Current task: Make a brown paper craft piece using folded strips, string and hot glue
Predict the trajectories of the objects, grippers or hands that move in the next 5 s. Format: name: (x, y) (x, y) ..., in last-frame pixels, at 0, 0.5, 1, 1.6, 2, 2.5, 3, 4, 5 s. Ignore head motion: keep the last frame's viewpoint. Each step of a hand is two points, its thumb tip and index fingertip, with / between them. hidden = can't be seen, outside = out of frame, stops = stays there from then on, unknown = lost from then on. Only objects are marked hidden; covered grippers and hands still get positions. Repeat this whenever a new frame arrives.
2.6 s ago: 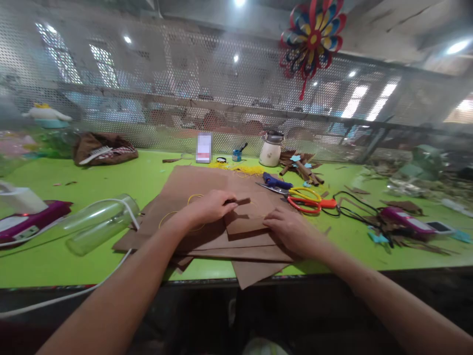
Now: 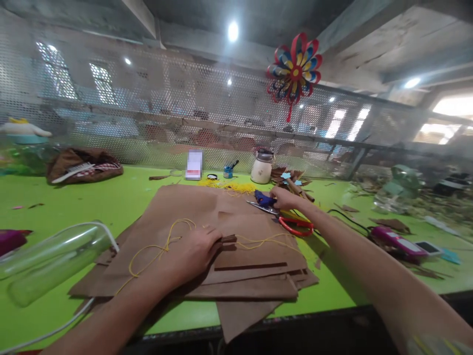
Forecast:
blue hot glue gun: (265, 199) (275, 185) (278, 182) (332, 153) (322, 131) (268, 224) (265, 226) stops
right hand: (277, 205)/(272, 201) (279, 195)/(274, 188) (283, 187)/(276, 180) (331, 162)/(332, 150) (323, 152)/(316, 142) (276, 236)/(267, 236) (272, 237)/(275, 246) stops

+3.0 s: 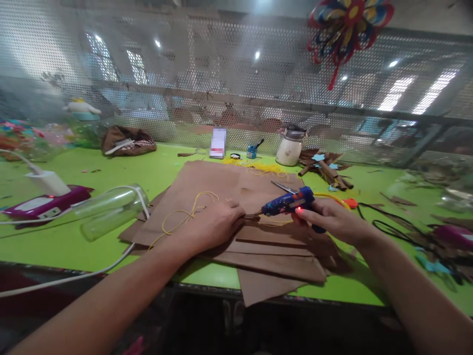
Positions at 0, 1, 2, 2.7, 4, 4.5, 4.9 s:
blue hot glue gun: (291, 202) (291, 202) (292, 203) (293, 202) (299, 192) stops
left hand: (245, 219)/(240, 223) (248, 219)/(244, 223) (247, 219)/(246, 221) (248, 219)/(245, 223) (248, 217)/(246, 219) (244, 216)/(246, 210) (246, 213)/(248, 205)
right hand: (299, 214)/(300, 224) (296, 214)/(302, 224) (297, 214)/(304, 225) (298, 214)/(303, 223) (305, 203)/(304, 215) (307, 204)/(302, 214) (307, 205)/(301, 214)

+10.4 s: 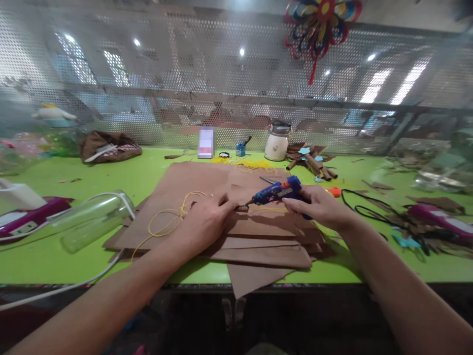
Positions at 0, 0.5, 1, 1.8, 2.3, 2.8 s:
blue hot glue gun: (280, 190) (275, 194) (281, 193) (278, 194) (291, 182) (279, 193)
right hand: (285, 202)/(294, 211) (280, 205)/(289, 212) (286, 204)/(293, 211) (284, 205)/(291, 212) (293, 195)/(298, 203) (283, 205)/(288, 211)

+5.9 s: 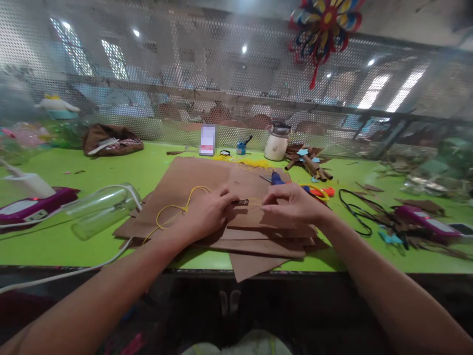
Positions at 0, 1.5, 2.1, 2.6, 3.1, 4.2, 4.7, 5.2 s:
narrow folded brown paper strip: (239, 202) (232, 218) hidden hidden hidden hidden hidden hidden
brown paper sheet with folded edge: (256, 214) (245, 207) (245, 202) (244, 200) (244, 202) (244, 200) (244, 200) (249, 203)
left hand: (234, 207)/(239, 204) (228, 218)/(226, 222) (227, 218)/(227, 222) (227, 219)/(231, 213) (227, 218)/(234, 221) stops
right hand: (263, 209)/(263, 212) (253, 228)/(257, 232) (252, 214)/(257, 221) (248, 213)/(251, 219) (251, 215)/(249, 217) (249, 218)/(236, 208) (251, 219)/(237, 208) (278, 221)/(264, 212)

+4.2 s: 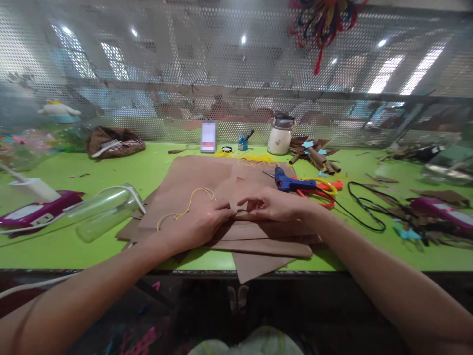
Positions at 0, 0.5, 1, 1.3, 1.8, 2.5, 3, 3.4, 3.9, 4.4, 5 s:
left hand: (230, 219)/(236, 221) (229, 219)/(234, 222) (227, 218)/(235, 221) (229, 218)/(235, 221) (230, 218)/(235, 221) (232, 216)/(232, 222) (232, 213)/(232, 218) (234, 213)/(231, 216) (233, 211)/(235, 211) (239, 213)/(237, 214) (239, 213)/(236, 217)
right hand: (251, 216)/(238, 206) (254, 217)/(239, 206) (282, 219)/(267, 209) (288, 220)/(275, 209) (254, 211)/(257, 220) (256, 223)/(256, 223) (257, 217)/(255, 222) (248, 213)/(252, 221) (248, 212)/(252, 220) (255, 211)/(254, 214) (277, 211)/(275, 212)

